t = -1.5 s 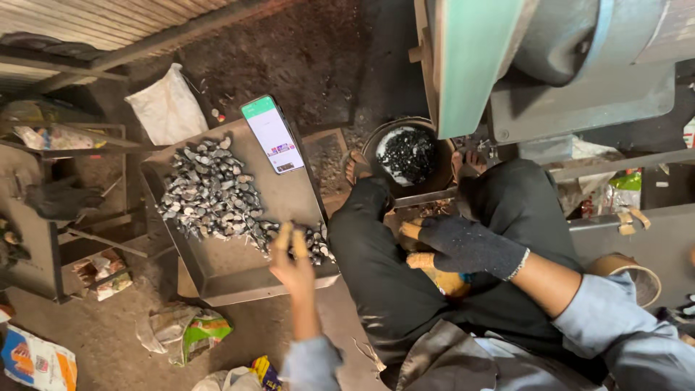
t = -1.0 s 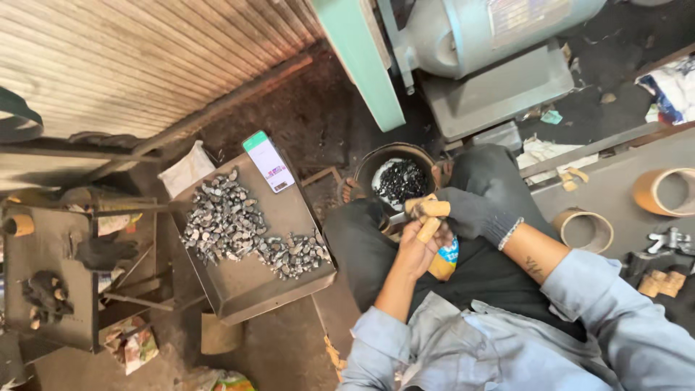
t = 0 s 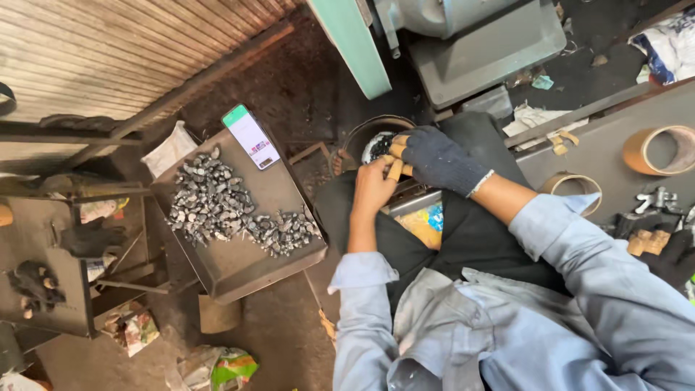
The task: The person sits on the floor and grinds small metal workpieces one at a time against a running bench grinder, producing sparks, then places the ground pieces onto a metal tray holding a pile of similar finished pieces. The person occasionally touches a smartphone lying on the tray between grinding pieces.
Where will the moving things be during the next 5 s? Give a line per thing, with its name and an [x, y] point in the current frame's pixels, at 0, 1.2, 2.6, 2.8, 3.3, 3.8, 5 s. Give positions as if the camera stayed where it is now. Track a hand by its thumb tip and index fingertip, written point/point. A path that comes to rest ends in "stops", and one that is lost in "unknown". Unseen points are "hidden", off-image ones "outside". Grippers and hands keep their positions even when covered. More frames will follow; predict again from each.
small metal workpiece: [388, 160] [381, 103] hidden hidden hidden hidden hidden
left hand: [399, 160]/[394, 156] [399, 117]/[398, 110] [344, 154]/[327, 136] [273, 218]/[268, 200] [268, 196]/[261, 181] [269, 190]/[262, 169] [403, 103]/[410, 103]
right hand: [397, 169]/[392, 149] [384, 114]/[384, 118] [374, 145]/[380, 130] [367, 176]/[365, 153] [398, 196]/[404, 178] [395, 201]/[393, 176] [382, 111]/[385, 110]

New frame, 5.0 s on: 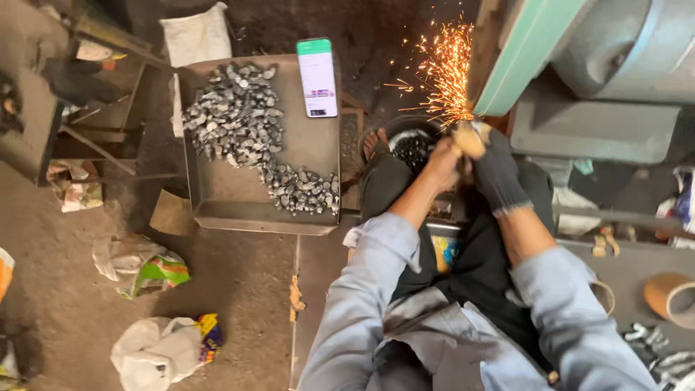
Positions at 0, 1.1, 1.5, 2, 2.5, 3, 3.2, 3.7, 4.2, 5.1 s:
small metal workpiece: [476, 125] [440, 117] [474, 146] [471, 128] [457, 132] hidden hidden hidden hidden hidden
left hand: [477, 132]/[483, 135] [438, 119]/[441, 109] [480, 166]/[478, 155] [457, 150]/[462, 136] [451, 138]/[452, 125] [431, 115]/[418, 92] [343, 82]/[321, 61] [329, 161]/[330, 159] [326, 152]/[330, 133] [433, 166]/[426, 148]
right hand: [459, 131]/[460, 130] [430, 158]/[433, 130] [472, 157]/[465, 157] [470, 135]/[476, 130] [465, 140]/[453, 133] [448, 154]/[438, 129] [427, 174]/[433, 150] [416, 197]/[424, 172] [425, 213]/[429, 183] [449, 194]/[458, 175]

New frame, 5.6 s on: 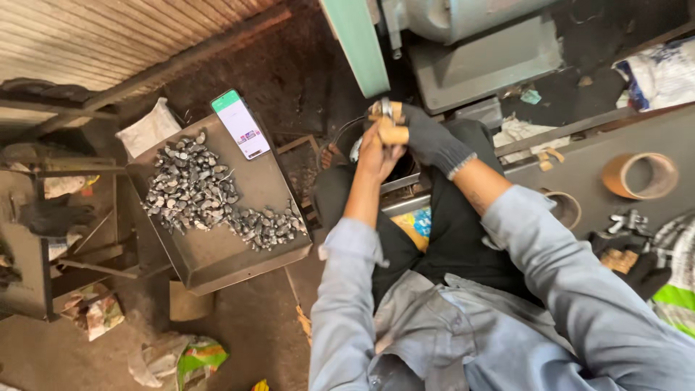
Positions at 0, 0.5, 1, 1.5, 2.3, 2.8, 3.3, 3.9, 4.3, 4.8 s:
small metal workpiece: [384, 108] [390, 131] [386, 122] [360, 113] [386, 100] [389, 112] [368, 104] hidden hidden hidden
left hand: [381, 120]/[396, 120] [392, 146]/[395, 146] [390, 134]/[383, 118] [350, 111]/[353, 102] [402, 113]/[404, 117] [393, 130]/[390, 113] [353, 89]/[354, 85] [277, 202]/[270, 192] [368, 148]/[356, 127] [403, 129]/[411, 131]
right hand: [385, 134]/[379, 124] [389, 158]/[382, 128] [390, 110]/[380, 121] [352, 135]/[352, 129] [380, 105]/[383, 116] [387, 117]/[382, 117] [365, 125]/[356, 116] [352, 177]/[355, 160] [369, 156]/[372, 130] [404, 144]/[389, 128]

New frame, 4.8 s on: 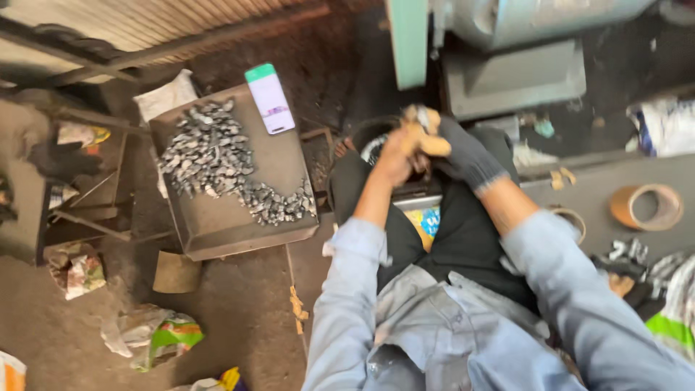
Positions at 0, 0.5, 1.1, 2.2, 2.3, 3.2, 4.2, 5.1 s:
small metal workpiece: [421, 116] [407, 116] [408, 125] [405, 105] [413, 104] [396, 103] hidden hidden
left hand: [421, 131]/[428, 135] [408, 132]/[414, 131] [413, 130]/[405, 114] [423, 118]/[422, 121] [421, 124]/[419, 121] [385, 89]/[383, 82] [321, 162]/[315, 149] [422, 173]/[407, 158]
right hand: [421, 142]/[410, 126] [401, 136]/[398, 121] [416, 121]/[403, 125] [407, 102]/[407, 109] [407, 110]/[414, 106] [388, 113]/[377, 105] [387, 193]/[386, 175] [391, 165]/[404, 152]

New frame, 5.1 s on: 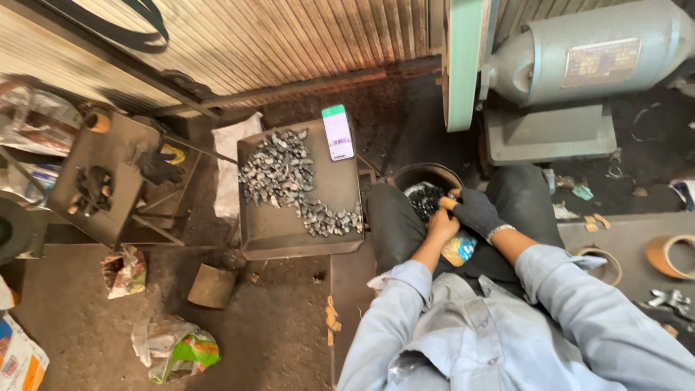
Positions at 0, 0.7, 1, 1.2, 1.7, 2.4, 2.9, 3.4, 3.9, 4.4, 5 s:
small metal workpiece: hidden hidden hidden [452, 195] [450, 151] [471, 170] [436, 155] [447, 162] [433, 151] [454, 154] [453, 158]
left hand: [465, 209]/[451, 197] [467, 208]/[456, 206] [460, 189]/[467, 181] [466, 203]/[474, 203] [448, 153]/[455, 152] [461, 192]/[451, 175] [430, 159]/[429, 149] [449, 180]/[439, 165] [430, 158]/[429, 152] [464, 169]/[461, 171] [451, 167]/[457, 161]
right hand: [438, 198]/[450, 190] [441, 198]/[448, 197] [451, 192]/[450, 193] [456, 191]/[448, 194] [440, 157]/[442, 160] [461, 181]/[461, 176] [432, 161]/[431, 162] [453, 167]/[439, 163] [435, 170]/[427, 155] [454, 150]/[452, 161] [458, 160]/[449, 158]

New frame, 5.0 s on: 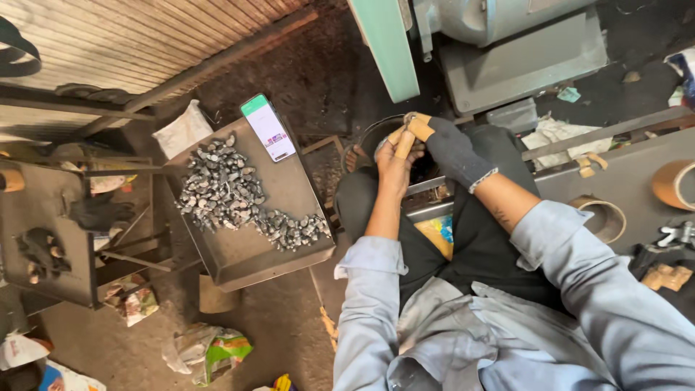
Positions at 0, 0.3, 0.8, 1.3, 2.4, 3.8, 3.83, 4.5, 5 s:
small metal workpiece: [409, 119] [394, 109] hidden hidden hidden hidden hidden hidden hidden
small metal workpiece: hidden hidden hidden [396, 145] [420, 136] [414, 108] [415, 107] [398, 102] hidden
left hand: [409, 131]/[414, 120] [384, 99]/[382, 92] [294, 202]/[282, 208] [394, 152]/[366, 129] [422, 154]/[422, 153] [423, 124]/[419, 124] [423, 125]/[418, 123] [391, 93]/[387, 84] [288, 126]/[261, 114]
right hand: [415, 121]/[404, 119] [391, 127]/[388, 123] [389, 177]/[389, 154] [406, 159]/[393, 148] [421, 165]/[420, 124] [406, 114]/[410, 109] [407, 115]/[413, 110] [394, 123]/[384, 105] [405, 176]/[405, 157]

